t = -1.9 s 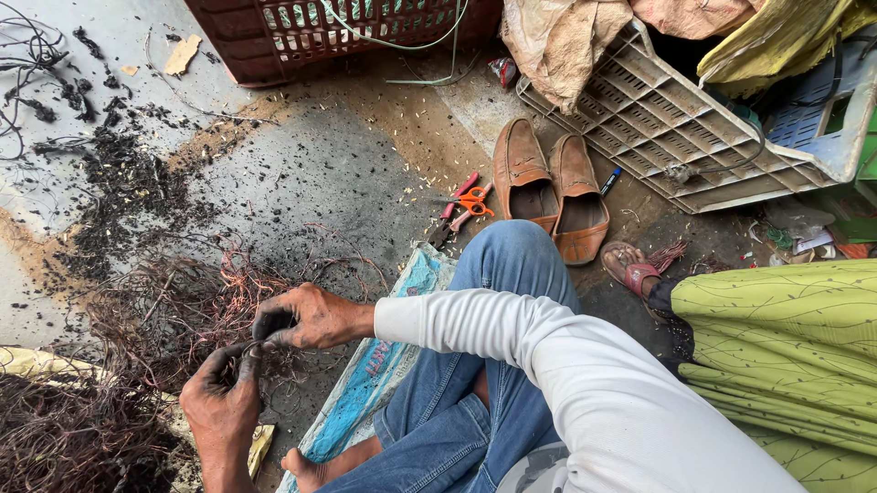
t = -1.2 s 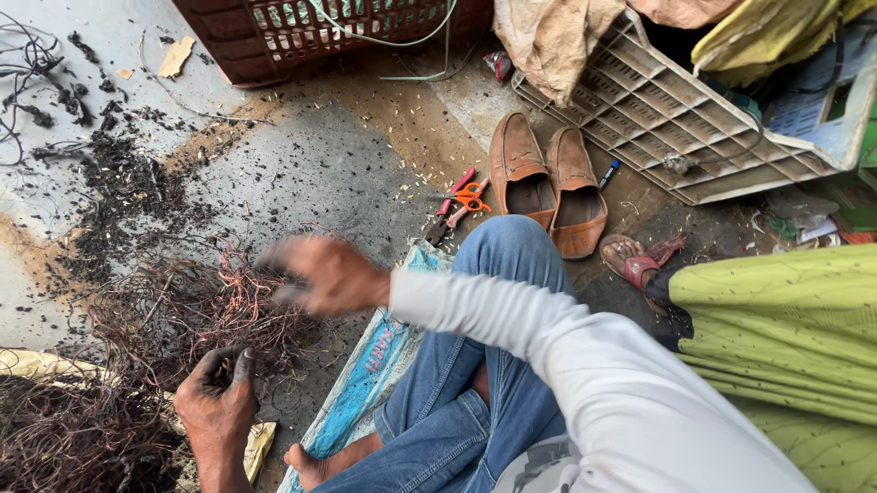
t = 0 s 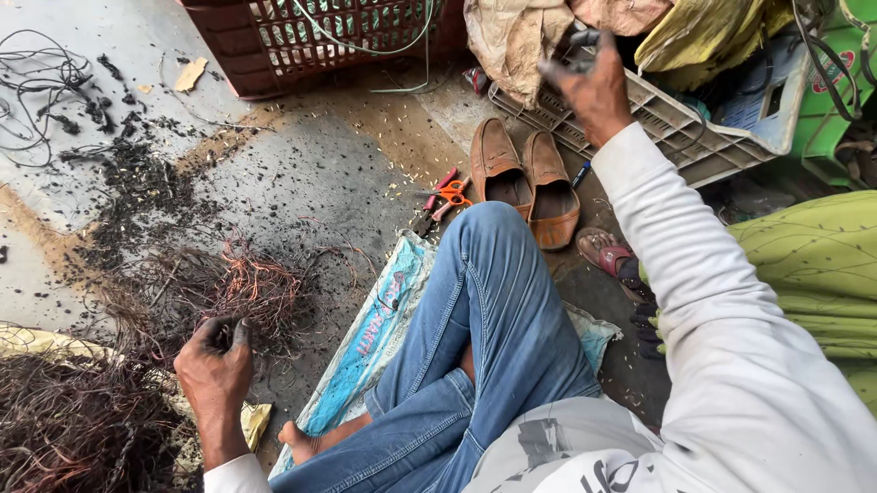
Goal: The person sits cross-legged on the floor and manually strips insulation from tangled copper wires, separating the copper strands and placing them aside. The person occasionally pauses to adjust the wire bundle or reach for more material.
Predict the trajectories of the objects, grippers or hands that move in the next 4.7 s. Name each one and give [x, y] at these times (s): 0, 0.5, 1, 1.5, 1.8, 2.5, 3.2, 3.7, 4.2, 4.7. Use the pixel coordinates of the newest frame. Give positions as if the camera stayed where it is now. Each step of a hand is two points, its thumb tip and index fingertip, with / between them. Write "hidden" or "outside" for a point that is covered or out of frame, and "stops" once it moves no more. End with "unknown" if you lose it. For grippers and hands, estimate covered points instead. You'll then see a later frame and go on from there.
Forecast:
small bundle of copper wire: [226, 333] [227, 336] [225, 333] [227, 332] [229, 331] [227, 330] [225, 335] [237, 349] [211, 355] [199, 356]
left hand: [241, 324]/[237, 319] [239, 326]/[233, 318] [239, 325]/[231, 316] [238, 325]/[229, 317] [241, 323]/[232, 316] [242, 324]/[230, 318] [238, 329]/[231, 322] [254, 337]/[249, 328] [230, 327]/[223, 336] [216, 331]/[210, 341]
right hand: [545, 65]/[588, 20] [561, 43]/outside unknown

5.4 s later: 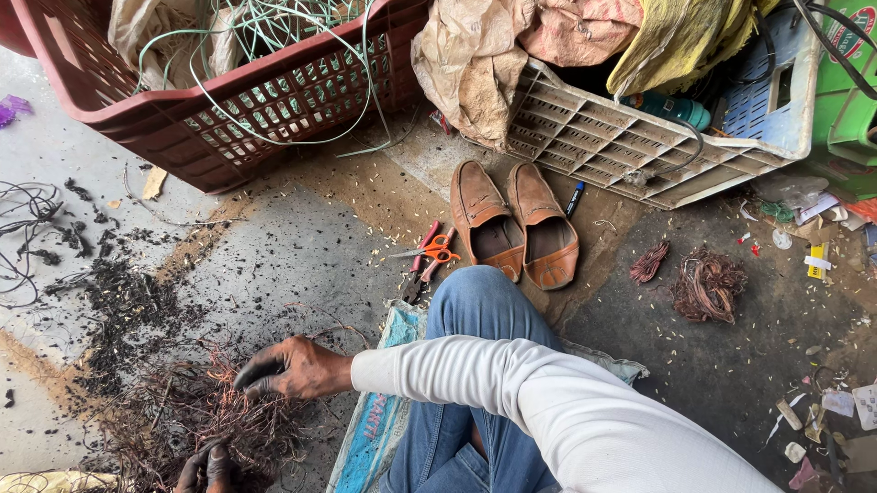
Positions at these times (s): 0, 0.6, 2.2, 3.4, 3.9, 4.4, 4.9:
small bundle of copper wire: [208, 459] [203, 473] outside [237, 484] [258, 467] [267, 465] [273, 463]
left hand: [220, 436]/[215, 436] [212, 458]/[207, 446] [222, 489]/[216, 470] [227, 482]/[217, 466] [259, 467]/[243, 451] [279, 453]/[270, 442] [276, 454]/[281, 443]
right hand: [250, 394]/[235, 390] [276, 346]/[262, 335] [285, 369]/[269, 360] [269, 412]/[256, 398] [279, 429]/[267, 421] [278, 441]/[262, 430] [279, 427]/[261, 411]

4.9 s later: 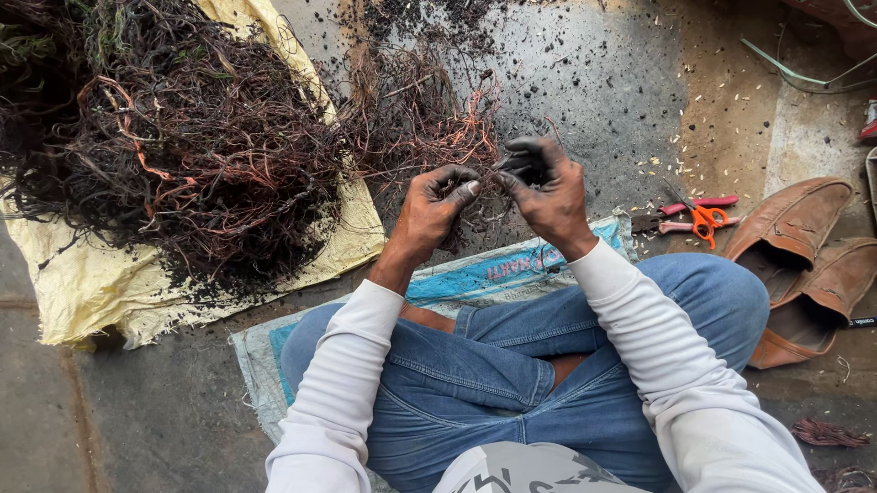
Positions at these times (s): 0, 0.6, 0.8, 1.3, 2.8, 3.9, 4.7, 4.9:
small bundle of copper wire: [466, 192] [472, 196] [466, 200] [466, 197] [492, 234] [459, 186] [450, 184] [451, 183]
tuft of dark burnt wire strands: hidden hidden hidden hidden [551, 146] [574, 140] [568, 149] [574, 147]
left hand: [477, 190]/[481, 186] [476, 194]/[487, 181] [474, 193]/[486, 182] [467, 188]/[477, 179] [489, 250]/[504, 223] [452, 207]/[476, 160] [418, 162]/[460, 154] [433, 177]/[463, 153]
right hand: [499, 176]/[507, 149] [501, 171]/[509, 155] [515, 161]/[533, 140] [502, 202]/[512, 133] [557, 136]/[560, 130] [598, 118]/[595, 118] [591, 127]/[587, 120] [600, 121]/[605, 108]

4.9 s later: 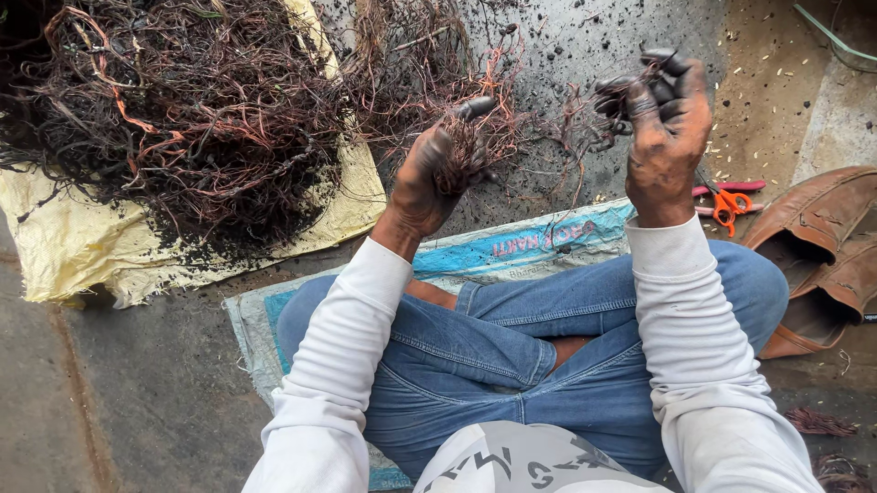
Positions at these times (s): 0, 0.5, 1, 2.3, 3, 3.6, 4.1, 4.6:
small bundle of copper wire: [462, 145] [454, 138] [481, 166] [471, 151] [483, 152] [485, 160] [481, 157] [478, 153]
tuft of dark burnt wire strands: [603, 112] [634, 104] [628, 108] hidden hidden hidden hidden hidden
left hand: [443, 137]/[477, 111] [477, 160]/[486, 126] [508, 193]/[500, 184] [505, 169]/[494, 152] [517, 174]/[503, 106] [517, 174]/[516, 150] [512, 165]/[504, 159] [509, 165]/[504, 160]
right hand: [637, 83]/[644, 67] [689, 72]/[698, 50] [658, 78]/[661, 62] [557, 124]/[573, 117] [528, 156]/[530, 135] [533, 151]/[532, 146] [526, 153]/[523, 148] [594, 109]/[597, 101]

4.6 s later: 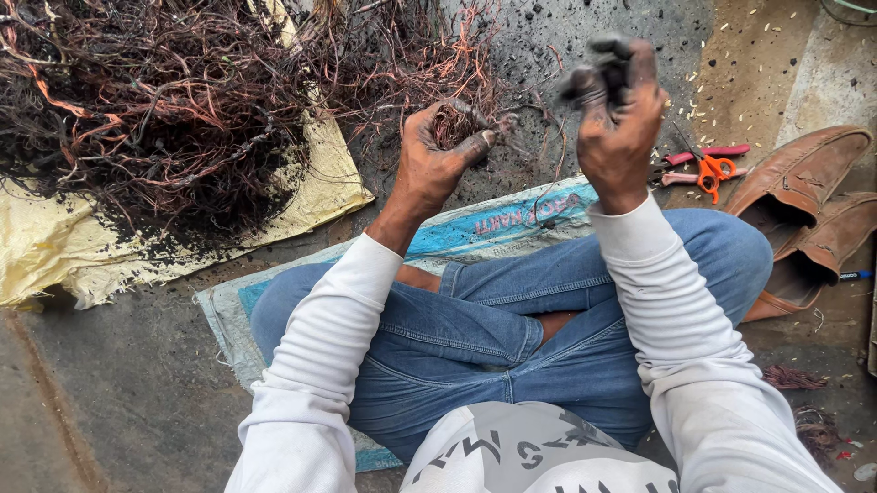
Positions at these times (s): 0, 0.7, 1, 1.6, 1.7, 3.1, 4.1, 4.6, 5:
small bundle of copper wire: [455, 126] [456, 128] [451, 126] [449, 118] [448, 119] [439, 111] [449, 126] [438, 116] [443, 114]
left hand: [490, 138]/[485, 132] [489, 139]/[479, 131] [486, 136]/[474, 126] [474, 132]/[465, 109] [478, 131]/[471, 121] [467, 121]/[459, 110] [485, 139]/[476, 134] [470, 125]/[464, 117] [475, 126]/[468, 118]
right hand: [579, 70]/[582, 60] [509, 127]/[513, 120] [563, 73]/[571, 44] [510, 122]/[514, 89] [512, 131]/[508, 91] [516, 114]/[509, 99] [561, 73]/[569, 37] [510, 115]/[522, 87] [531, 100]/[527, 93]

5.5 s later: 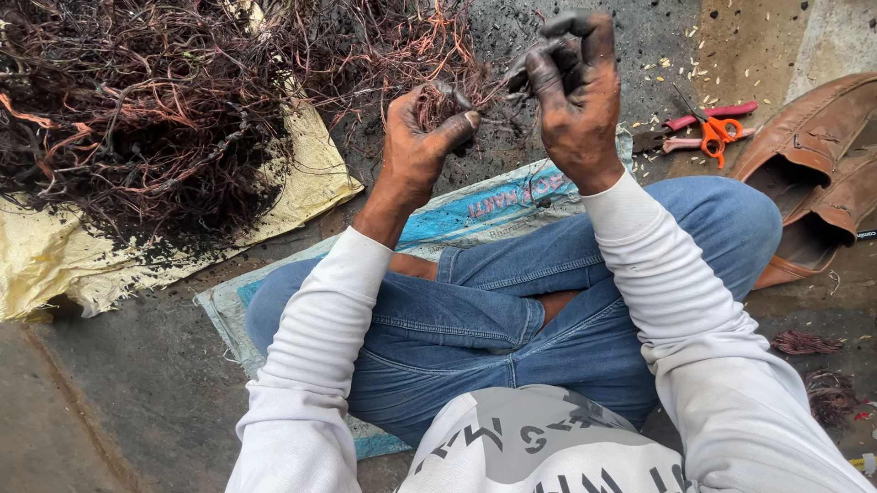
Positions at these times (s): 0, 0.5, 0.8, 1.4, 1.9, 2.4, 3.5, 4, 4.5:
left hand: [469, 120]/[462, 112] [457, 111]/[451, 103] [457, 114]/[451, 105] [453, 112]/[446, 98] [461, 115]/[453, 103] [452, 113]/[447, 104] [481, 117]/[472, 110] stops
right hand: [526, 60]/[543, 38] [512, 109]/outside [519, 105]/[537, 3] [498, 101]/[501, 87] [507, 91]/[503, 83] [519, 72]/[519, 56] [492, 112]/[498, 99] [548, 60]/[525, 81] [488, 117]/[489, 98]

